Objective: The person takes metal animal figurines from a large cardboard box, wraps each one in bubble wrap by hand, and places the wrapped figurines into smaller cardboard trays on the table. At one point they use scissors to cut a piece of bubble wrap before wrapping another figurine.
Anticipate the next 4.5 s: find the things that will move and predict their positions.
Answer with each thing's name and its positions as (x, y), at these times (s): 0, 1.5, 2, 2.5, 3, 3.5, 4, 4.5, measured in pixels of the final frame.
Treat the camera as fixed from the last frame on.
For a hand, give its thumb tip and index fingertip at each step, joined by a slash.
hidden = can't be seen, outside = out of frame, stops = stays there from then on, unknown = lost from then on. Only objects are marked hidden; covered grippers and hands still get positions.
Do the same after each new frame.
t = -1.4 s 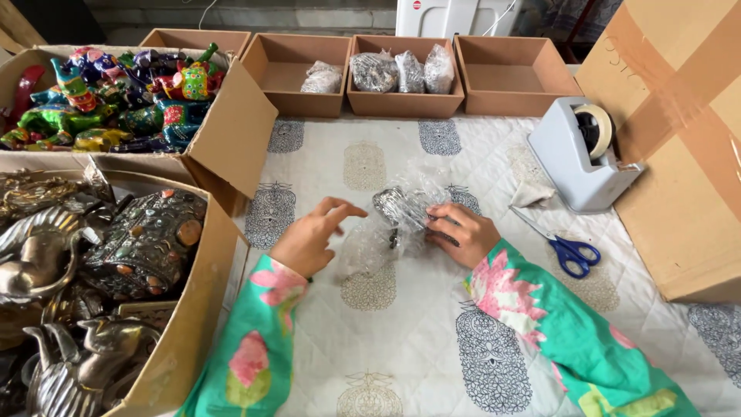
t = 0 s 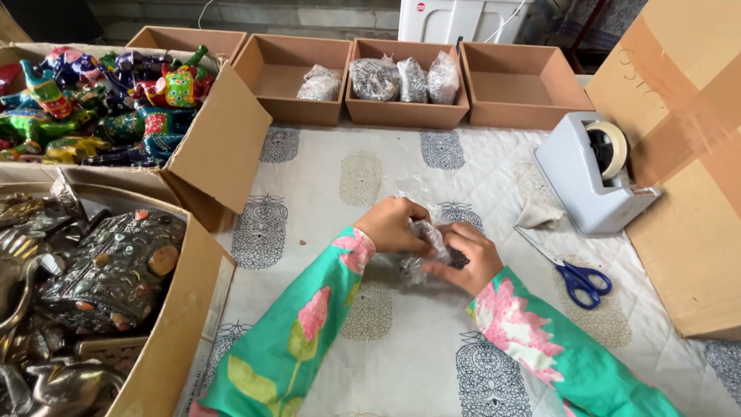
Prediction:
metal lion figurine: (431, 248) (426, 242) (421, 253) (402, 241) (402, 239) (403, 243) (404, 239) (411, 239)
clear bubble wrap sheet: (421, 237) (422, 229) (416, 238) (408, 234) (408, 238) (404, 232) stops
left hand: (427, 253)/(423, 232) (413, 257)/(426, 236) (410, 264)/(426, 236) (402, 207)/(379, 171) (400, 199)/(366, 177) (398, 194)/(376, 156) (403, 206)/(382, 210) (411, 197)/(402, 201)
right hand: (423, 274)/(435, 247) (436, 251)/(440, 244) (441, 271)/(434, 248) (436, 272)/(434, 249) (438, 276)/(418, 239) (429, 285)/(418, 243) (423, 285)/(419, 241) (428, 268)/(418, 238)

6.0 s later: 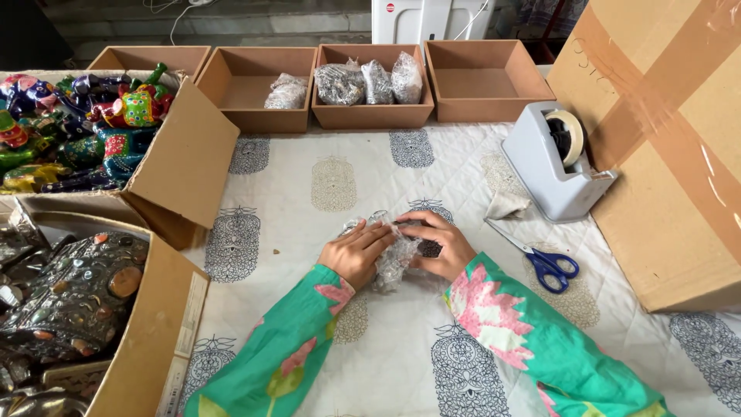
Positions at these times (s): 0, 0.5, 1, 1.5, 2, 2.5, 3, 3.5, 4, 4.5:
metal lion figurine: (399, 248) (391, 253) (386, 247) (390, 253) (386, 256) (385, 256) (385, 240) (384, 247) (394, 256) (393, 258)
left hand: (368, 253)/(393, 234) (382, 223)/(378, 208) (374, 235)/(361, 187) (379, 280)/(389, 237) (382, 222)/(372, 225) (380, 215)/(382, 221) (400, 261)/(405, 249) (420, 280)/(416, 262) (399, 294)/(386, 223) (402, 291)/(388, 220)
right hand: (410, 265)/(400, 232) (402, 265)/(400, 241) (404, 264)/(396, 237) (403, 265)/(395, 241) (401, 265)/(397, 242) (400, 264)/(396, 242) (407, 265)/(401, 206) (413, 262)/(399, 245) (411, 266)/(399, 245) (418, 233)/(413, 232)

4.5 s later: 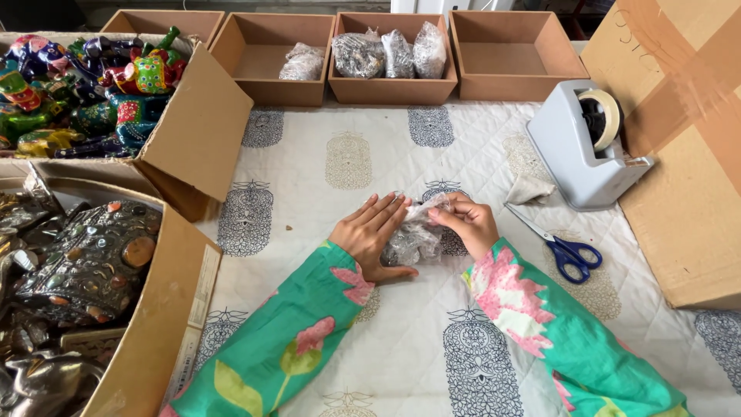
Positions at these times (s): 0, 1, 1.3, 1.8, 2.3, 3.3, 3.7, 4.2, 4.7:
metal lion figurine: (409, 240) (415, 233) (412, 239) (426, 231) (418, 235) (410, 227) (409, 222) (420, 227) (420, 227)
clear bubble wrap sheet: (415, 234) (410, 235) (410, 239) (434, 218) (413, 236) (406, 210) (408, 213) (413, 235) (403, 232)
left hand: (417, 274)/(406, 199) (416, 280)/(411, 199) (415, 281)/(416, 202) (406, 255)/(416, 207) (351, 230)/(365, 186) (361, 197)/(367, 168) (361, 195)/(348, 178) (358, 204)/(350, 177) (410, 231)/(412, 215)
right hand: (435, 214)/(430, 213) (423, 231)/(419, 201) (411, 251)/(421, 221) (472, 185)/(478, 180) (429, 259)/(421, 227) (426, 179)/(416, 140) (422, 236)/(405, 194) (490, 346)/(475, 335) (562, 298)/(555, 271)

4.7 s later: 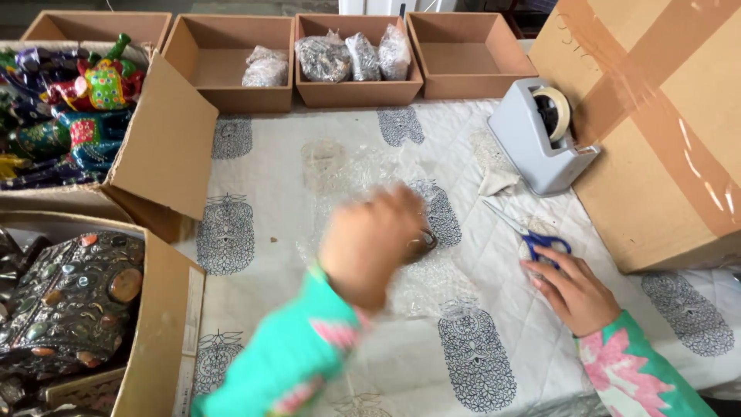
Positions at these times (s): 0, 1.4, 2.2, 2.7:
clear bubble wrap sheet: (394, 237) (385, 231) (380, 228) (381, 224)
blue-handled scissors: (530, 237) (530, 292) (492, 275) (478, 271)
left hand: (401, 236)/(402, 221) (479, 377)/(485, 320) (451, 325)/(477, 309) (460, 327)/(475, 308)
right hand: (539, 285)/(531, 261) (555, 307)/(562, 298) (515, 292)/(527, 281) (499, 288)/(512, 283)

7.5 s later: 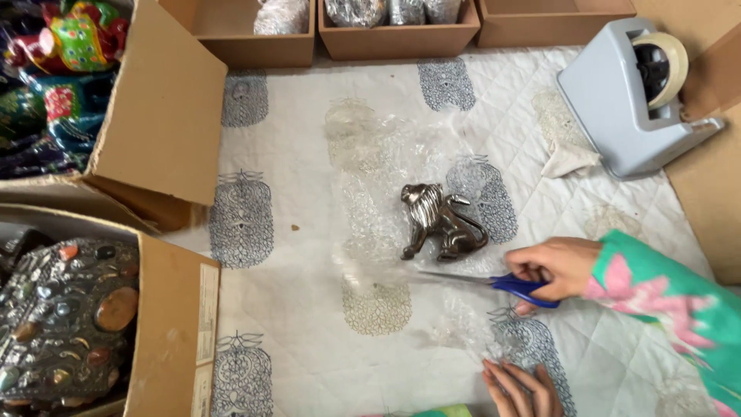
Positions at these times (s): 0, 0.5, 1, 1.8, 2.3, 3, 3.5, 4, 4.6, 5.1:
metal lion figurine: (442, 224) (442, 224) (442, 224) (442, 224) (442, 224) (442, 224) (442, 224) (476, 236) (479, 242) (482, 268)
clear bubble wrap sheet: (405, 208) (405, 208) (405, 208) (405, 208) (405, 208) (405, 208) (405, 245) (424, 238) (443, 253) (442, 248)
blue-handled scissors: (496, 281) (631, 316) (681, 266) (690, 270) stops
right hand: (522, 319)/(536, 287) (663, 368)/(670, 294) (725, 296)/(740, 274) unknown

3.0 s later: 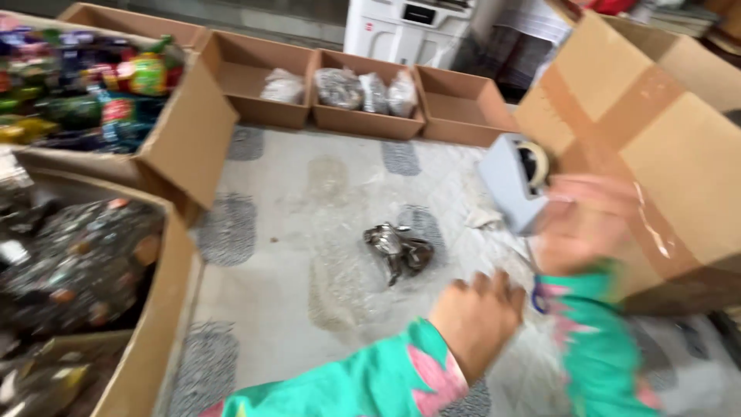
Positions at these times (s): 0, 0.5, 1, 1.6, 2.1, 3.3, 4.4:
metal lion figurine: (397, 250) (397, 250) (414, 246) (414, 235) (415, 244) stops
clear bubble wrap sheet: (359, 249) (364, 257) (378, 252) (391, 261) (391, 255) (408, 260) (400, 252)
left hand: (501, 316)/(502, 301) (362, 268)/(347, 219) (380, 285)/(358, 210) (392, 293)/(385, 217) (349, 278)/(363, 210) (404, 249)/(413, 245) (396, 237)/(400, 240)
right hand: (507, 202)/(504, 185) (387, 225)/(389, 209) (404, 259)/(403, 231) (402, 244)/(400, 218) (409, 224)/(415, 190) (443, 240)/(442, 234) (428, 237)/(424, 229)

